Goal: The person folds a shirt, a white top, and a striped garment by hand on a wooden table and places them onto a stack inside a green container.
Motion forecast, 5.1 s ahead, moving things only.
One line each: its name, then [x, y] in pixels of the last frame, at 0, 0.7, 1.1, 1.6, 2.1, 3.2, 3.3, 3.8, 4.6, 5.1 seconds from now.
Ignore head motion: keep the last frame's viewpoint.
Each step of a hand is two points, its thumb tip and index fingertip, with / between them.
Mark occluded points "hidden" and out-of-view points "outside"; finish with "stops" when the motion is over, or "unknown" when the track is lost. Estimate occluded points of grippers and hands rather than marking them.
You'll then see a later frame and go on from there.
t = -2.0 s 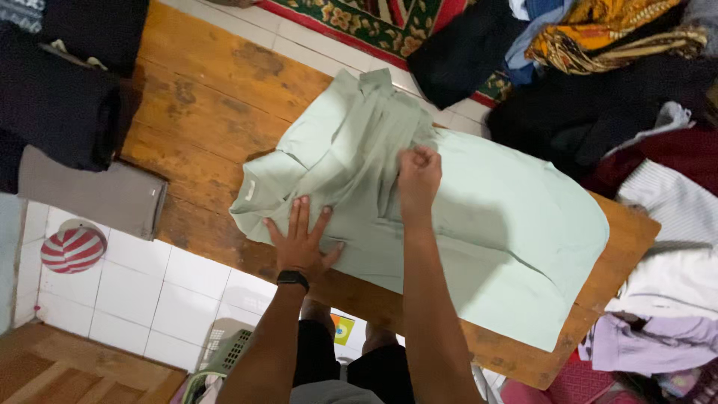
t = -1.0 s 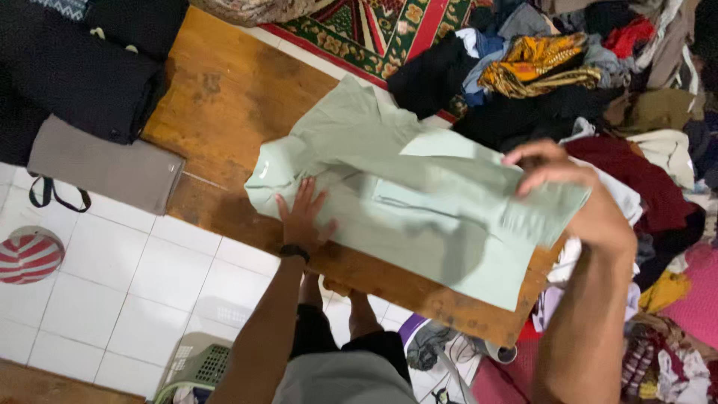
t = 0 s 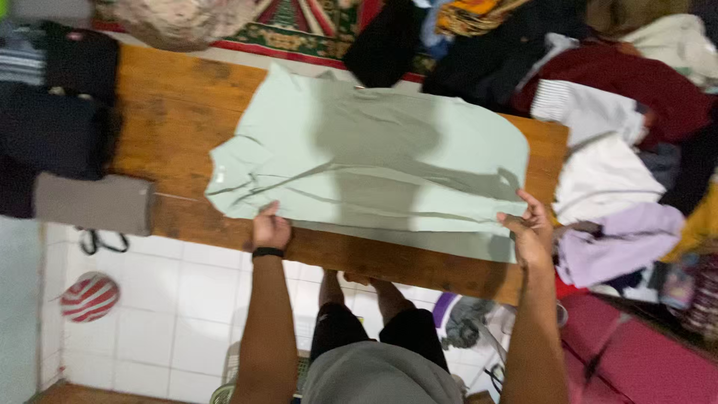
pale green long-sleeved shirt: [370, 160] [387, 164] [393, 162] [360, 164] [360, 164] [374, 196] [374, 195] [373, 201] [375, 223] [393, 229]
left hand: [272, 196]/[272, 190] [296, 210]/[286, 209] [286, 202]/[289, 201] [322, 204]/[313, 172] [344, 212]/[325, 170] [292, 110]/[265, 82] [293, 96]/[265, 71] [262, 152]/[259, 151] [304, 150]/[269, 131] [319, 300]/[323, 285]
right hand: [499, 219]/[515, 192] [345, 156]/[344, 148] [356, 149]/[359, 138] [367, 208]/[366, 183] [423, 204]/[435, 179] [454, 128]/[462, 101] [449, 130]/[454, 109] [471, 181]/[473, 170] [445, 266]/[451, 252] [436, 275]/[452, 251]

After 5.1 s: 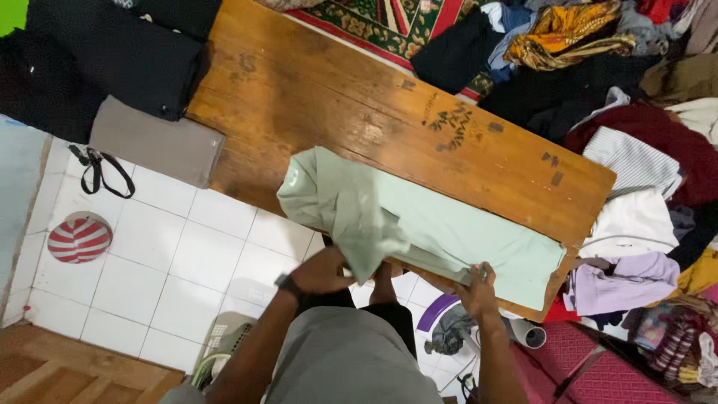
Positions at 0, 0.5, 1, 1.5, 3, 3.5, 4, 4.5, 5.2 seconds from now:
pale green long-sleeved shirt: [421, 228] [408, 230] [400, 219] [416, 218] [443, 205] [440, 194] stops
left hand: [354, 278]/[358, 264] [320, 217]/[308, 221] [306, 205]/[297, 206] [384, 214]/[372, 176] [319, 121]/[329, 118] [359, 173]/[348, 159] [389, 159]/[375, 134] [423, 192]/[418, 139] [378, 170]/[367, 152]
right hand: [454, 281]/[473, 262] [443, 278]/[456, 263] [464, 279]/[467, 274] [465, 231]/[485, 213] [512, 225]/[544, 218] [512, 220]/[544, 213] [492, 211]/[525, 207] [531, 259]/[558, 262] [507, 234]/[533, 227]

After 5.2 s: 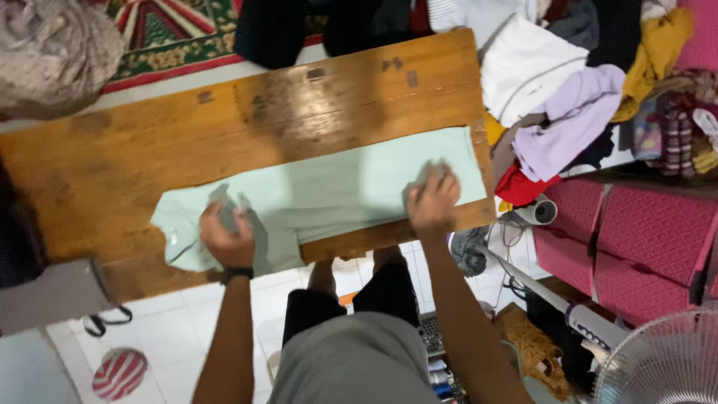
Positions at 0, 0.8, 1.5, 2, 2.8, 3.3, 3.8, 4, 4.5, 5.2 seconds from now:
pale green long-sleeved shirt: [320, 199] [351, 235] [320, 304] [317, 280] [314, 204] [311, 208] [311, 208] [311, 208] [318, 227] [343, 217]
left hand: [248, 213]/[226, 204] [291, 301]/[281, 292] [259, 342]/[274, 325] [249, 266]/[251, 255] [222, 192]/[207, 192] [283, 224]/[251, 191] [254, 221]/[219, 201] [211, 249]/[180, 246] [221, 265]/[217, 249] [310, 249]/[283, 215]
right hand: [416, 189]/[435, 168] [336, 292]/[337, 290] [293, 378]/[295, 359] [380, 346]/[358, 276] [454, 170]/[462, 157] [367, 197]/[375, 171] [394, 207]/[406, 181] [372, 211]/[381, 188] [231, 249]/[220, 231] [351, 204]/[319, 206]

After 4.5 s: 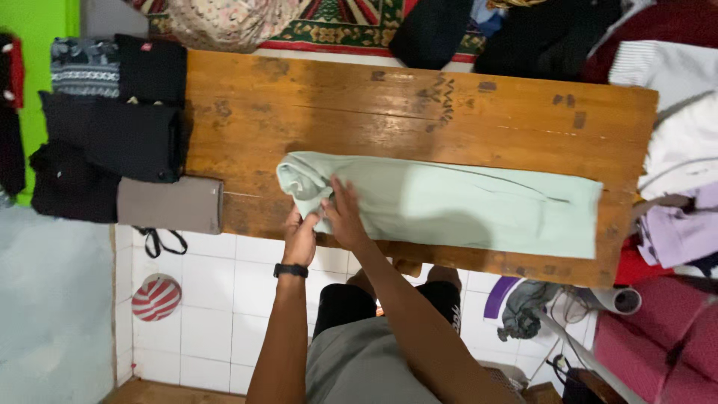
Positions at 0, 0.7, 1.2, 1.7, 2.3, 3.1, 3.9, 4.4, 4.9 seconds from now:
pale green long-sleeved shirt: [438, 204] [458, 205] [441, 200] [445, 202] [440, 203] [443, 200] [445, 201] [469, 221] [482, 221]
left hand: [321, 216]/[320, 201] [407, 228]/[393, 187] [403, 218]/[397, 185] [396, 184]/[394, 159] [407, 167]/[402, 171] [350, 201]/[329, 182] [357, 212]/[350, 212] [445, 222]/[433, 199] [472, 231]/[456, 193]
right hand: [330, 206]/[326, 186] [457, 198]/[419, 192] [427, 200]/[424, 194] [415, 247]/[430, 238] [422, 244]/[432, 235] [389, 218]/[404, 188] [397, 215]/[404, 186] [467, 210]/[452, 195] [508, 227]/[499, 217]

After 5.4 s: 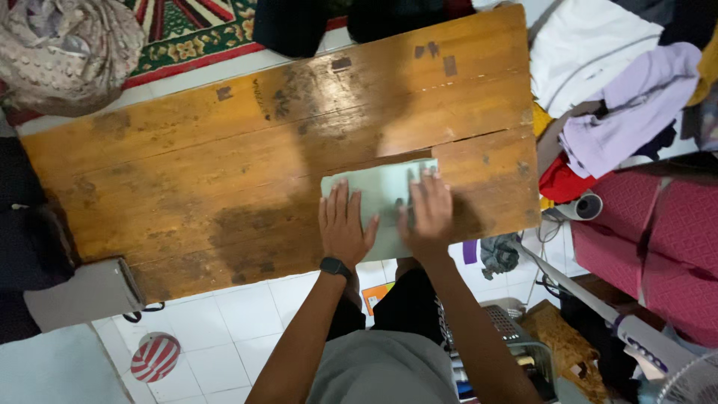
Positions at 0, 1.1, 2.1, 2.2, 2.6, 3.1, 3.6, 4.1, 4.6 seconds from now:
pale green long-sleeved shirt: [381, 210] [381, 210] [356, 232] [313, 252] outside outside outside outside outside
left hand: [376, 215]/[355, 188] [357, 190]/[344, 169] [398, 293]/[366, 263] [399, 320]/[362, 298] outside outside outside outside outside
right hand: [410, 204]/[424, 178] [401, 206]/[410, 177] [370, 206]/[347, 193] [343, 226]/[309, 211] outside outside outside outside outside

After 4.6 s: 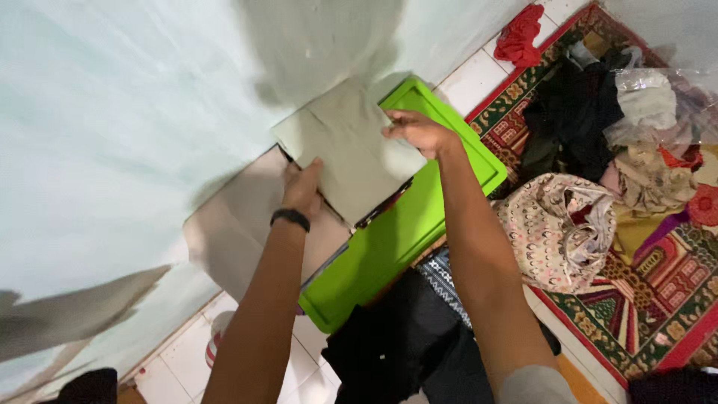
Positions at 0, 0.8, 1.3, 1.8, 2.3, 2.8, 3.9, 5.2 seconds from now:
left hand: [321, 156]/[314, 147] [309, 141]/[302, 139] [321, 146]/[309, 147] [338, 132]/[324, 108] [361, 124]/[347, 102] [390, 165]/[379, 121] [376, 170]/[400, 134] [377, 138]/[379, 114]
right hand: [382, 131]/[384, 108] [379, 114]/[385, 100] [365, 130]/[367, 100] [342, 159]/[339, 130] [387, 164]/[389, 177] [389, 175]/[393, 170] [407, 168]/[407, 168] [386, 168]/[417, 152]

